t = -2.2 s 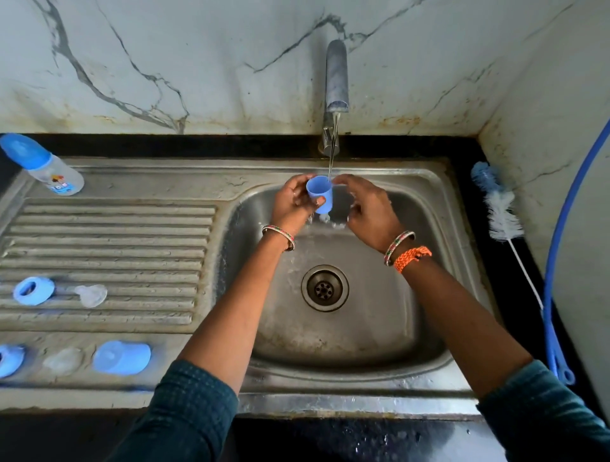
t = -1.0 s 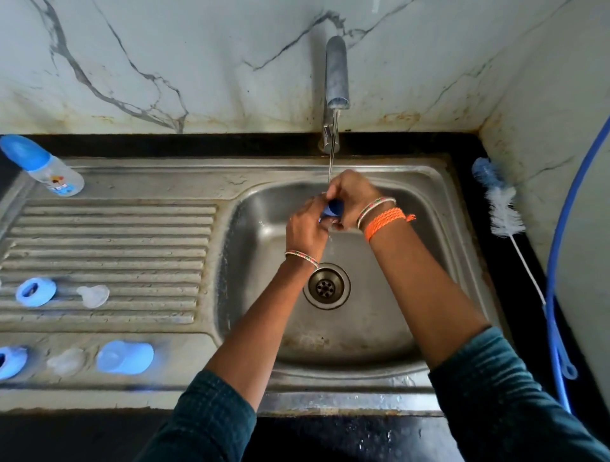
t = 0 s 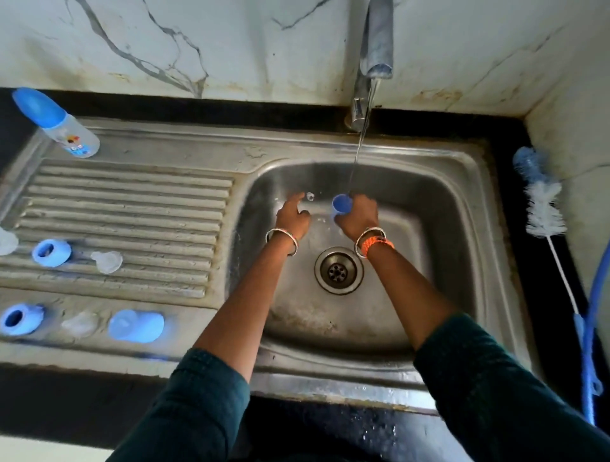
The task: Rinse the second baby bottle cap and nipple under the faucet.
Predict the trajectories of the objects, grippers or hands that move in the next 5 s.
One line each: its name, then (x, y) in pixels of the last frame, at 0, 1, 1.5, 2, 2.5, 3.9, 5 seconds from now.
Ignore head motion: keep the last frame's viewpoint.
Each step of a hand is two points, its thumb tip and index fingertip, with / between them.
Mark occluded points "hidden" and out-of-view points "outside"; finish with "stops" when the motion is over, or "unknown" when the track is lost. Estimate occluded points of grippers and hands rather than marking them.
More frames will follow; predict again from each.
light blue bottle cap: (342, 205) (350, 177) (344, 174) (346, 173) (346, 152) (340, 151) (347, 150)
left hand: (301, 215)/(302, 193) (317, 203)/(328, 203) (313, 207)/(325, 207) (330, 165)/(340, 175) (326, 151)/(342, 166) (333, 144)/(339, 151) (326, 159)/(331, 138)
right hand: (337, 213)/(346, 198) (331, 184)/(344, 173) (329, 179)/(343, 168) (348, 153)/(335, 170) (340, 149)/(337, 158) (339, 132)/(334, 144) (342, 164)/(345, 147)

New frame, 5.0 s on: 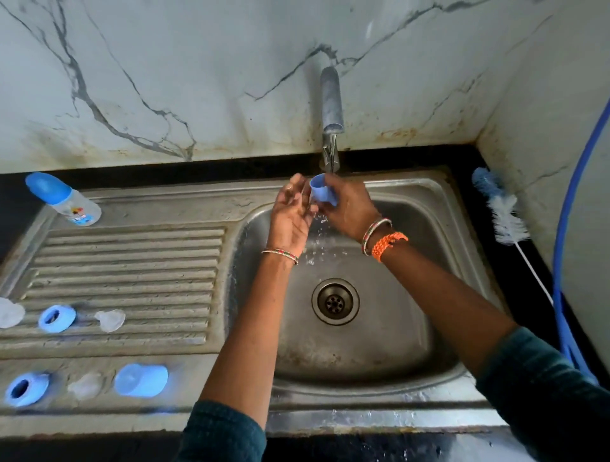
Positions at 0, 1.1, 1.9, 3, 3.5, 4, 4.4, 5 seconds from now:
light blue bottle cap: (322, 190) (328, 197) (281, 264) (152, 310) stops
left hand: (304, 200)/(306, 182) (327, 213)/(324, 196) (178, 261)/(191, 242) (155, 248)/(168, 239) (343, 226)/(340, 221) (332, 195)/(329, 187) (281, 232)/(255, 198) (201, 229)/(200, 203)
right hand: (319, 203)/(320, 188) (331, 185)/(314, 210) (264, 256)/(287, 264) (226, 248)/(240, 240) (318, 149)/(333, 149) (340, 152)/(348, 143) (336, 238)/(359, 207) (254, 239)/(253, 236)

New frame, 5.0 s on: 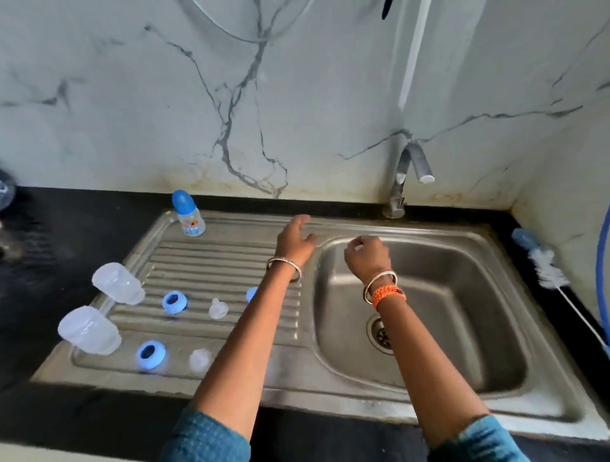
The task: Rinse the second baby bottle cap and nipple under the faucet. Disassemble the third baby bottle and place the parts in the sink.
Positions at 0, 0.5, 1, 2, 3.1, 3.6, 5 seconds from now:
printed baby bottle body: (192, 222) (187, 222) (240, 219) (364, 281) (362, 307) (373, 298) (437, 244)
darker blue domed cap: (182, 201) (177, 198) (263, 199) (427, 257) (434, 344) (443, 355) (443, 355)
blue screw collar ring: (187, 210) (183, 209) (256, 210) (376, 260) (375, 292) (387, 288) (448, 232)
clear silicone nipple: hidden hidden hidden (393, 247) (389, 282) (404, 280) (478, 222)
left hand: (310, 238)/(308, 220) (164, 209)/(163, 198) (222, 191)/(230, 196) (364, 261)/(387, 273) (356, 296)/(371, 302) (368, 287)/(374, 290) (406, 221)/(413, 248)
right hand: (350, 250)/(347, 249) (178, 206)/(188, 180) (248, 183)/(258, 201) (414, 267)/(418, 244) (433, 361)/(434, 329) (418, 290)/(418, 285) (447, 213)/(444, 224)

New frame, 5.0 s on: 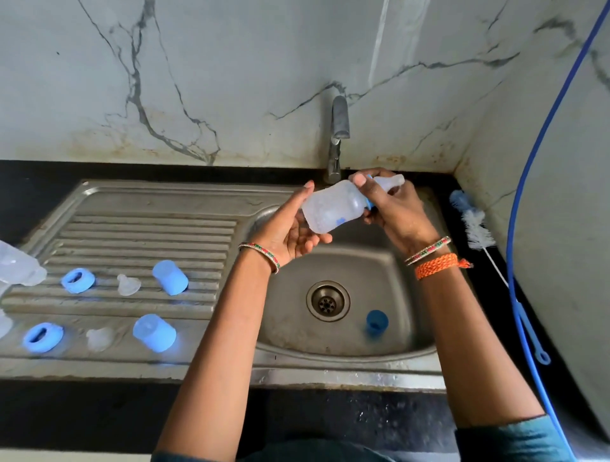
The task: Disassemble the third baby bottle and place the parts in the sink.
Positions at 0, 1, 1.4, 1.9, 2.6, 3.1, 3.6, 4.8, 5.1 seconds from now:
printed baby bottle body: (333, 207) (300, 282) (281, 326) stops
blue screw collar ring: (369, 195) (317, 258) (283, 312) (306, 239) (321, 218) (314, 205) (317, 196) (335, 194) (340, 194)
clear silicone nipple: (389, 182) (322, 250) (318, 242) (314, 232) (327, 213) (320, 207) (320, 197) (344, 194) (347, 190)
left hand: (315, 184)/(327, 214) (272, 243)/(270, 245) (272, 272)/(275, 273) (296, 239)/(296, 245) (313, 209)/(314, 215) (323, 206)/(317, 199) (321, 196)/(315, 195) (337, 197)/(332, 190) (335, 197)/(334, 187)
right hand: (355, 173)/(354, 185) (303, 270)/(308, 259) (277, 322)/(276, 305) (288, 242)/(294, 232) (327, 213)/(317, 205) (314, 208)/(311, 195) (318, 199)/(315, 183) (343, 190)/(328, 183) (344, 188)/(335, 183)

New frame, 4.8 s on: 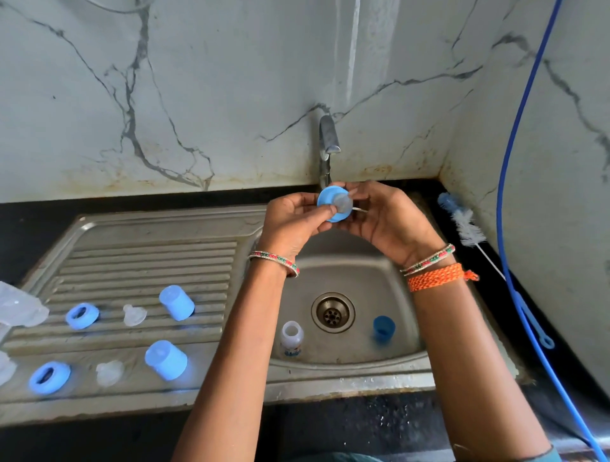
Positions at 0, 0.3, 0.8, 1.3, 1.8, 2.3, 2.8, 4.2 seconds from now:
blue screw collar ring: (334, 204) (338, 204) (339, 203) (332, 205) (336, 204) (345, 202) (351, 216) (310, 283)
clear silicone nipple: (343, 203) (345, 199) (343, 202) (333, 207) (339, 204) (334, 207) (329, 210) hidden
left hand: (337, 206)/(331, 201) (335, 206)/(333, 198) (331, 206)/(332, 193) (328, 215)/(328, 198) (332, 206)/(329, 197) (344, 207)/(340, 193) (325, 216)/(321, 208) (281, 277)/(287, 272)
right hand: (341, 199)/(327, 194) (343, 197)/(333, 193) (338, 203)/(337, 192) (323, 208)/(333, 192) (337, 206)/(333, 195) (345, 209)/(342, 194) (337, 217)/(333, 205) (295, 304)/(294, 296)

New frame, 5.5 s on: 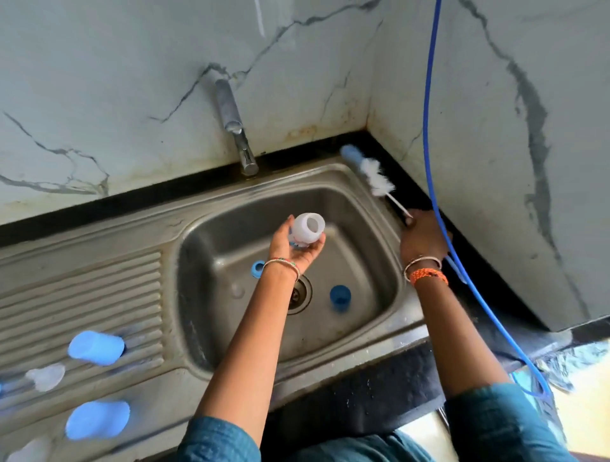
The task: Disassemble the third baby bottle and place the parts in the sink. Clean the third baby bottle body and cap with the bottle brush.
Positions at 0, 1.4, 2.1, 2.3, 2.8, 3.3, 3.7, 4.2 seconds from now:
printed baby bottle body: (306, 230) (121, 252) (122, 264) (127, 261) (139, 267) (145, 266) (146, 263) (153, 263)
white and blue bottle brush: (398, 205) (254, 225) (253, 231) (248, 211) (251, 224) (253, 219) (255, 225) (261, 223)
left hand: (299, 214)/(309, 225) (103, 246)/(115, 242) (98, 264)/(125, 246) (107, 251)/(122, 247) (109, 253)/(136, 252) (115, 256)/(141, 253) (90, 253)/(132, 247) (138, 251)/(151, 251)
right hand: (414, 225)/(409, 217) (278, 251)/(294, 243) (304, 238)/(311, 250) (308, 217)/(300, 215) (312, 228)/(298, 222) (317, 228)/(299, 222) (321, 228)/(298, 219) (326, 231)/(302, 222)

